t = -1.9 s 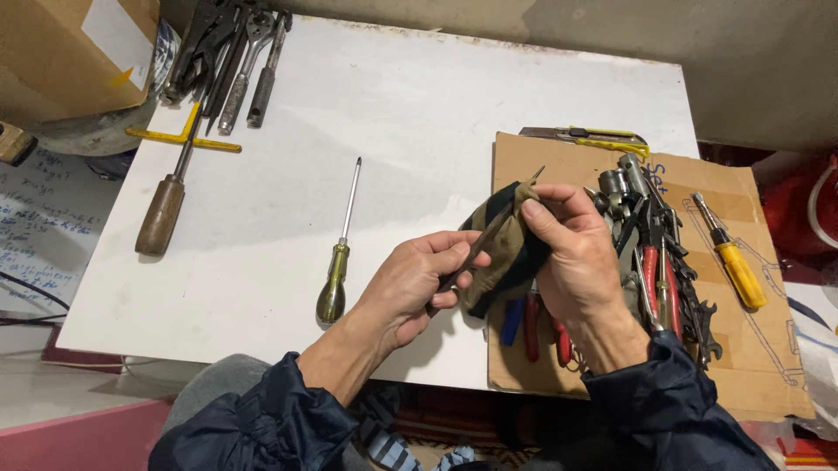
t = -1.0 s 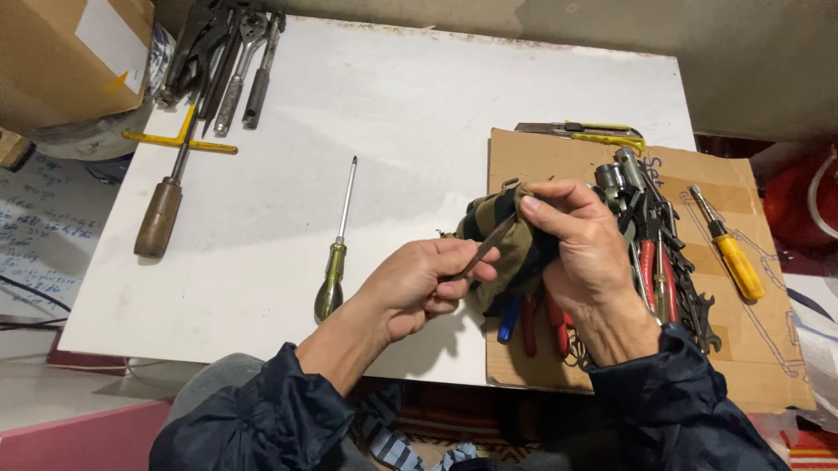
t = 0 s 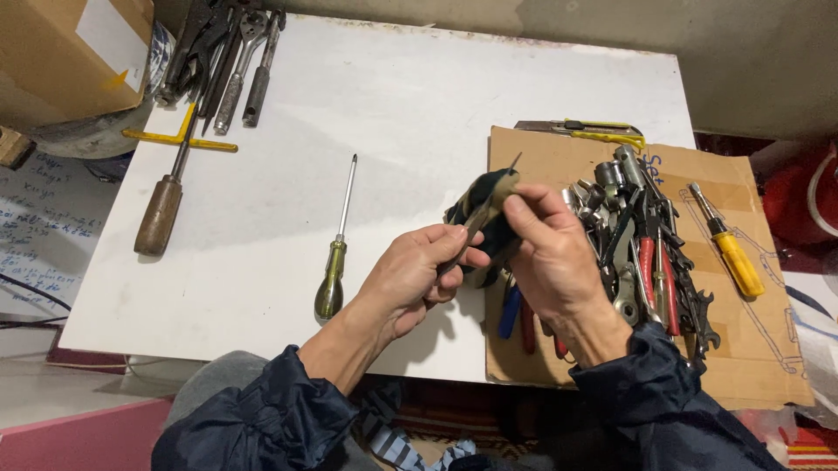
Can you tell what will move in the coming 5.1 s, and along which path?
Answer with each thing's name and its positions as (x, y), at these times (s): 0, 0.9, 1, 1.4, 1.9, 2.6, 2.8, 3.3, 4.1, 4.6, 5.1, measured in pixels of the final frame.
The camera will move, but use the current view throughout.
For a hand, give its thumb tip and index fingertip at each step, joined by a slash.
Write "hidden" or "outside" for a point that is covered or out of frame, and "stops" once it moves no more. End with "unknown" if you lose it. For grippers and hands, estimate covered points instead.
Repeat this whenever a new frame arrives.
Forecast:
slim metal file: (477, 220) (478, 221) (484, 222) (470, 223) (470, 217) (472, 214) (475, 217) (473, 215) (476, 215) (475, 207) (467, 204)
olive and black striped cloth: (487, 220) (485, 228) (486, 235) (483, 239) (487, 234) (475, 244) (479, 242) (478, 254) (483, 242) (481, 241) (500, 217)
left hand: (463, 227)/(480, 238) (472, 240)/(480, 238) (474, 238)/(481, 236) (454, 225)/(474, 237) (451, 225)/(470, 236) (441, 201)/(463, 235) (445, 201)/(474, 237) (437, 195)/(469, 237) (438, 193)/(472, 235) (457, 220)/(469, 235) (448, 214)/(464, 214)
right hand: (514, 197)/(512, 184) (492, 217)/(500, 196) (501, 207)/(511, 184) (487, 221)/(499, 189) (504, 197)/(508, 185) (471, 228)/(471, 215) (495, 202)/(493, 191) (482, 221)/(480, 208) (498, 206)/(494, 192) (490, 200)/(490, 185) (522, 167)/(530, 153)

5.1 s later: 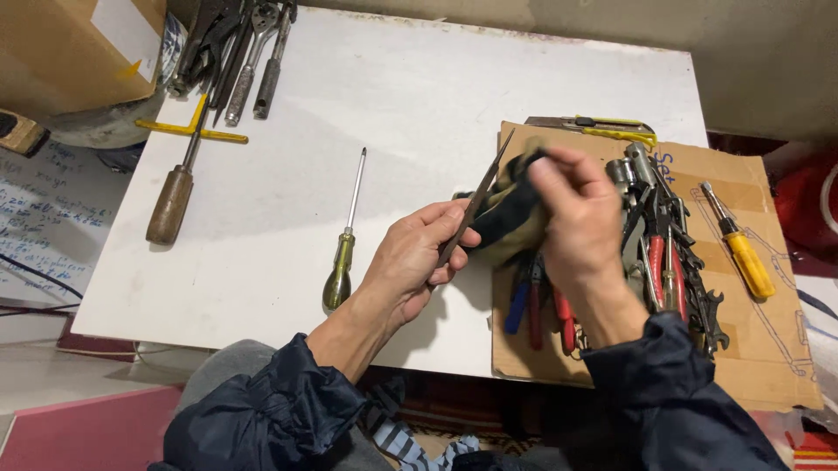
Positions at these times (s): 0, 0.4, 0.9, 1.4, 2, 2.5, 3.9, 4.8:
slim metal file: (478, 198) (492, 202) (490, 202) (501, 212) (493, 211) (499, 198) (494, 211) (498, 212)
olive and black striped cloth: (511, 212) (502, 219) (497, 222) (511, 214) (512, 210) (525, 205) (503, 220) (511, 217)
left hand: (459, 208)/(474, 208) (467, 211)/(482, 211) (470, 213)/(483, 207) (478, 223)/(492, 218) (472, 219)/(494, 226) stops
right hand: (534, 161)/(542, 148) (518, 171)/(526, 157) (508, 177)/(515, 164) (541, 169)/(550, 159) (540, 172)/(548, 164) (563, 159)/(569, 151) (519, 182)/(524, 168) (536, 171)/(544, 151)

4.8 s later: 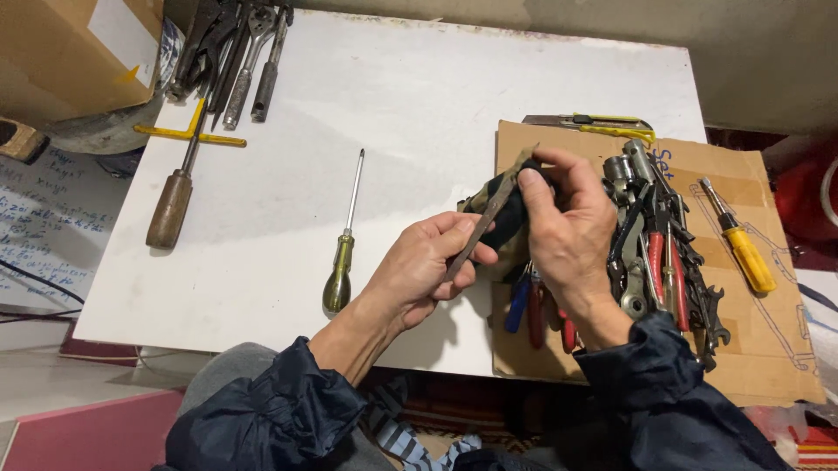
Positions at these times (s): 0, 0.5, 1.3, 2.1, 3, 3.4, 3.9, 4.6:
slim metal file: (492, 212) (487, 209) (487, 207) (490, 208) (489, 202) (480, 201) (460, 189) (461, 186)
olive and black striped cloth: (505, 217) (497, 220) (493, 229) (493, 236) (488, 241) (481, 230) (483, 217) (475, 217)
left hand: (468, 218)/(487, 223) (467, 218)/(486, 223) (466, 220)/(480, 220) (476, 226)/(479, 217) (468, 214)/(482, 213) (460, 212)/(475, 212) (440, 199)/(456, 198) (440, 198)/(459, 195)
right hand: (529, 171)/(536, 151) (514, 179)/(515, 166) (517, 183)/(516, 170) (510, 186)/(515, 172) (502, 191)/(502, 179) (475, 215)/(482, 192) (462, 277)/(451, 237) (471, 212)/(483, 188)

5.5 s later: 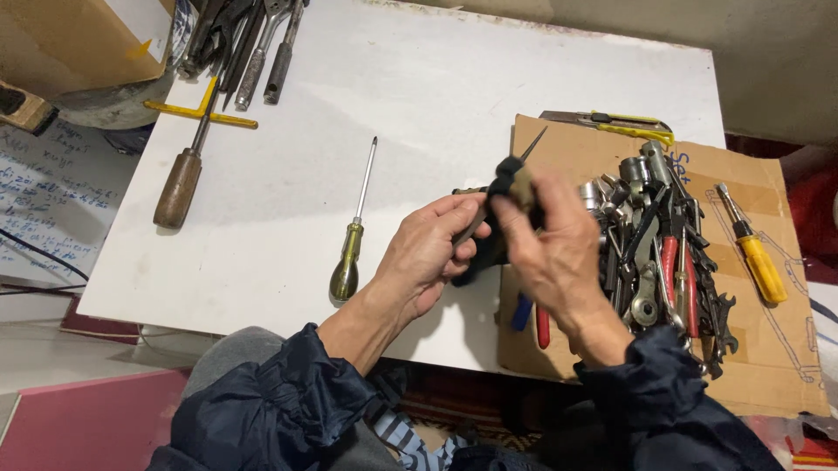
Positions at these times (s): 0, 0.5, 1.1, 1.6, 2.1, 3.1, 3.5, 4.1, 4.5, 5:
olive and black striped cloth: (500, 216) (510, 212) (479, 225) (486, 222) (509, 215) (490, 222) (483, 228) (518, 210) (517, 216) (529, 205)
left hand: (470, 201)/(487, 201) (472, 201)/(488, 200) (448, 179)/(480, 205) (449, 173)/(482, 201) (457, 172)/(490, 206) (468, 201)/(484, 200) (464, 194)/(483, 193) (479, 204)/(494, 204) (483, 214)/(487, 201) (481, 207)/(498, 202)
right hand: (501, 203)/(512, 179) (519, 202)/(527, 180) (494, 229)/(473, 214) (508, 215)/(490, 203) (544, 187)/(529, 168) (511, 217)/(497, 199) (496, 229)/(481, 211) (548, 180)/(545, 161) (549, 187)/(538, 167) (564, 168)/(564, 147)

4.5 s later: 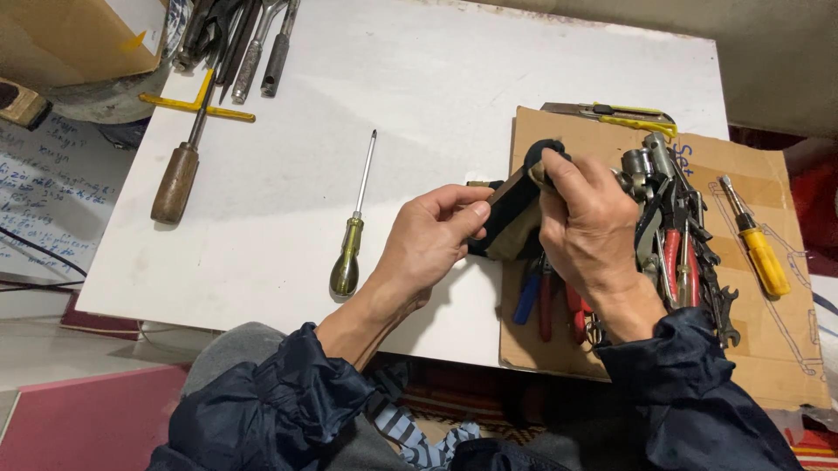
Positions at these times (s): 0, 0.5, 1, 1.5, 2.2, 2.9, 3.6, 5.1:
olive and black striped cloth: (520, 209) (532, 198) (522, 204) (510, 211) (490, 216) (492, 209) (512, 209) (526, 206)
left hand: (485, 208)/(490, 194) (483, 200)/(501, 196) (473, 193)/(490, 194) (472, 178)/(490, 201) (472, 192)/(490, 197) (469, 199)/(483, 195) (471, 200)/(488, 197) (487, 202)/(501, 195)
right hand: (552, 180)/(541, 159) (568, 160)/(568, 139) (550, 182)/(544, 179) (539, 194)/(529, 167) (511, 221)/(499, 197) (489, 222)/(494, 185) (531, 186)/(537, 158) (553, 172)/(555, 152)

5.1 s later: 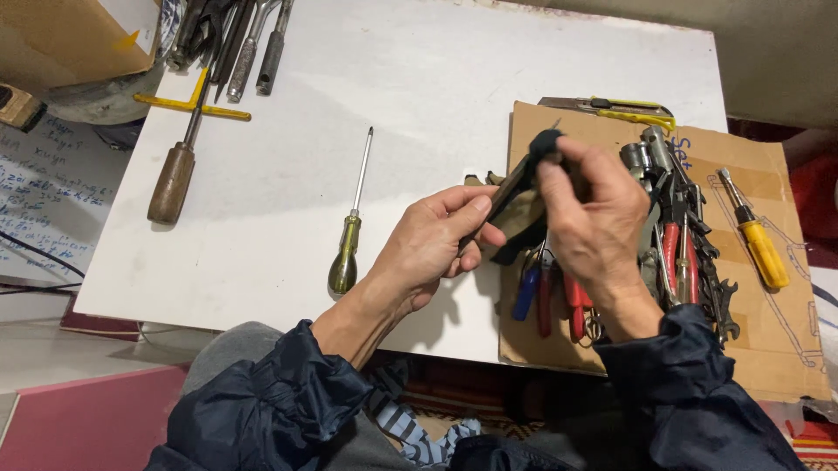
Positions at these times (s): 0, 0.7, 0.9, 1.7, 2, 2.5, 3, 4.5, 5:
slim metal file: (508, 187) (511, 204) (510, 202) (518, 193) (513, 197) (528, 202) (531, 201) (510, 185) (530, 194)
olive and black striped cloth: (522, 200) (527, 218) (521, 218) (551, 190) (527, 213) (550, 197) (544, 197) (515, 195) (542, 183)
left hand: (484, 197)/(497, 190) (494, 215)/(504, 209) (495, 217)/(507, 202) (493, 212)/(510, 222) (492, 205)/(513, 221) (500, 217)/(508, 223) (507, 222)/(513, 218) (489, 202)/(502, 217) (509, 205)/(520, 224)
right hand: (549, 166)/(551, 145) (541, 174)/(549, 157) (540, 173)/(548, 159) (619, 133)/(633, 126) (553, 163)/(549, 151) (598, 136)/(604, 127) (580, 150)/(590, 132) (523, 183)/(538, 163) (585, 143)/(601, 134)

